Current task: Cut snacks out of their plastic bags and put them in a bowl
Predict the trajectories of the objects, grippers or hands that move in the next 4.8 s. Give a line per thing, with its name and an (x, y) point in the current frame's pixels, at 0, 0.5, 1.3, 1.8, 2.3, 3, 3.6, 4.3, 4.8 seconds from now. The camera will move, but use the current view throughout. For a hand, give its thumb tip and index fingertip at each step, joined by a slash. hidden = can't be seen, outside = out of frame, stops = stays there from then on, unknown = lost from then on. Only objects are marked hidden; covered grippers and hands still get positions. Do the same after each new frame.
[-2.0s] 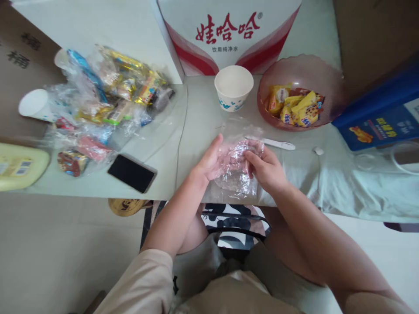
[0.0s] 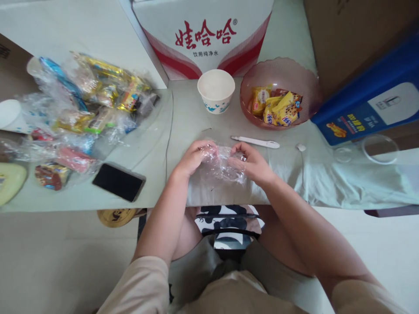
clear plastic wrap: (223, 163) (225, 148) (222, 148) (221, 148) (221, 147) (228, 152) (230, 149) (222, 154) (212, 158)
left hand: (217, 151)/(217, 156) (216, 144)/(212, 128) (221, 144)/(216, 139) (218, 140)/(215, 140) (218, 141)/(215, 141) (219, 141)/(216, 139) (220, 147)/(214, 148) (218, 148)/(221, 146) (211, 154)/(200, 152)
right hand: (226, 159)/(232, 156) (233, 151)/(240, 150) (229, 153)/(232, 152) (226, 155)/(227, 149) unknown

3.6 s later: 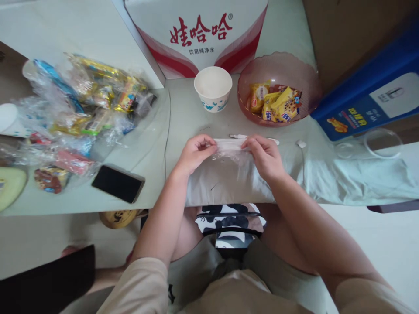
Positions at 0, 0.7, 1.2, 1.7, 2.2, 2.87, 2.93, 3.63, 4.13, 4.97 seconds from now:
clear plastic wrap: (228, 147) (221, 152) (210, 157) hidden hidden hidden hidden hidden hidden hidden
clear plastic wrap: (79, 77) (79, 77) (79, 77) hidden hidden (51, 58) (7, 35) (198, 148) (198, 152) (202, 148)
yellow snack packet: (81, 79) (81, 79) (81, 79) hidden hidden (47, 55) (10, 36) (194, 147) (194, 150) (197, 146)
white utility knife: (252, 138) (252, 138) (252, 138) (252, 138) (252, 138) (252, 138) (252, 138) (248, 130) (216, 151) (244, 138)
left hand: (218, 145)/(213, 146) (216, 147)/(220, 144) (209, 153)/(198, 152) (216, 63)/(212, 58) (129, 26)/(118, 17) (53, 59)/(33, 57) (29, 49)/(13, 42) (197, 141)/(206, 143) (201, 144)/(202, 141) (200, 140)/(205, 142)
right hand: (245, 139)/(244, 148) (219, 157)/(219, 149) (221, 162)/(210, 159) (208, 162)/(199, 163) (212, 168)/(205, 170) (214, 166)/(210, 170) (216, 164)/(211, 167) (251, 140)/(247, 148) (226, 156)/(220, 157) (233, 151)/(232, 136)

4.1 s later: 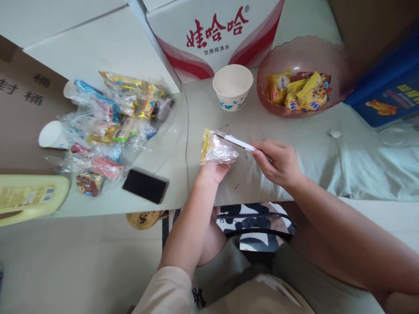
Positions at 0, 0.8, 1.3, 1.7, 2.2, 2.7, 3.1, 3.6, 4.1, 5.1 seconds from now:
clear plastic wrap: (219, 149) (224, 145) (263, 131) (245, 140) (233, 140) (239, 156) (237, 157) (243, 155) (242, 152) (250, 142)
yellow snack packet: (215, 147) (219, 143) (257, 131) (250, 143) (237, 143) (239, 155) (239, 155) (244, 152) (243, 150) (250, 142)
white utility knife: (242, 145) (269, 130) (273, 130) (277, 129) stops
left hand: (222, 141)/(223, 138) (220, 137)/(226, 139) (246, 145)/(242, 140) (238, 143)/(228, 130) (193, 134)/(185, 132) (224, 145)/(225, 146) (225, 143)/(226, 146) (237, 152)/(235, 150) (234, 148)/(234, 148) (237, 146)/(237, 142)
right hand: (254, 149)/(245, 152) (257, 145)/(254, 130) (251, 144)/(266, 115) (259, 143)/(257, 143) (272, 136)/(274, 131) (257, 146)/(253, 150) (246, 160)/(246, 152) (254, 150)/(250, 146) (253, 146)/(251, 148) (256, 144)/(250, 146)

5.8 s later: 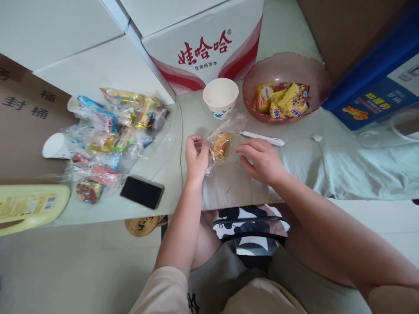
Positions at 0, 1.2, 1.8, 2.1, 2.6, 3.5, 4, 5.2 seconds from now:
clear plastic wrap: (221, 144) (229, 149) (230, 152) (230, 150) (230, 150) (228, 155) (202, 166) (195, 155)
yellow snack packet: (221, 146) (232, 144) (233, 147) (233, 146) (232, 147) (237, 153) (236, 150) (313, 67)
left hand: (205, 141)/(202, 141) (222, 147)/(222, 151) (226, 151)/(224, 152) (224, 148)/(222, 151) (224, 148)/(223, 151) (219, 153)/(219, 156) (195, 143)/(194, 161) (163, 140)/(168, 157)
right hand: (242, 156)/(233, 153) (239, 156)/(239, 146) (238, 157)/(237, 151) (241, 157)/(238, 151) (240, 158)/(237, 152) (231, 164)/(233, 142) (233, 163)/(227, 149) (299, 92)/(330, 32)

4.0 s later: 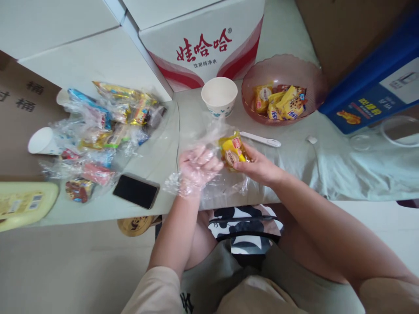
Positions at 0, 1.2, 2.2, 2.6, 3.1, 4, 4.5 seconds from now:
clear plastic wrap: (200, 166) (193, 155) (236, 160) (236, 152) (236, 144) (231, 150) (224, 154)
yellow snack packet: (234, 151) (311, 71) (299, 94) stops
left hand: (193, 143)/(192, 161) (159, 138)/(164, 156) (198, 129)/(218, 138) (197, 135)/(195, 134) (196, 138)/(186, 129) (197, 140)/(192, 135) (198, 138)/(195, 136)
right hand: (231, 164)/(225, 149) (298, 96)/(329, 38) (259, 134)/(265, 143) (281, 127)/(282, 119) (287, 131)/(291, 121) (285, 138)/(284, 129) (256, 161)/(250, 147)

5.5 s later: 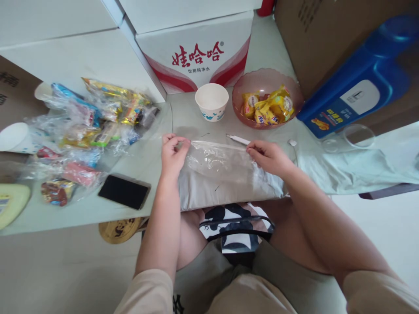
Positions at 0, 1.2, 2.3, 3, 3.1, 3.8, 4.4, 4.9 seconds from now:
clear plastic wrap: (217, 159) (220, 162) (225, 158) (221, 159) (221, 157) (222, 154) (226, 159) (231, 149)
left hand: (189, 141)/(187, 144) (179, 133)/(192, 132) (211, 154)/(224, 149) (211, 148)/(214, 145) (212, 147)/(214, 142) (212, 147)/(213, 141) (223, 150)/(217, 154) (225, 144)/(223, 142)
right hand: (246, 151)/(248, 155) (224, 161)/(228, 166) (230, 150)/(235, 155) (229, 145)/(230, 148) (232, 141)/(232, 144) (231, 149)/(229, 140) (232, 150)/(236, 146) (239, 142)/(241, 130)

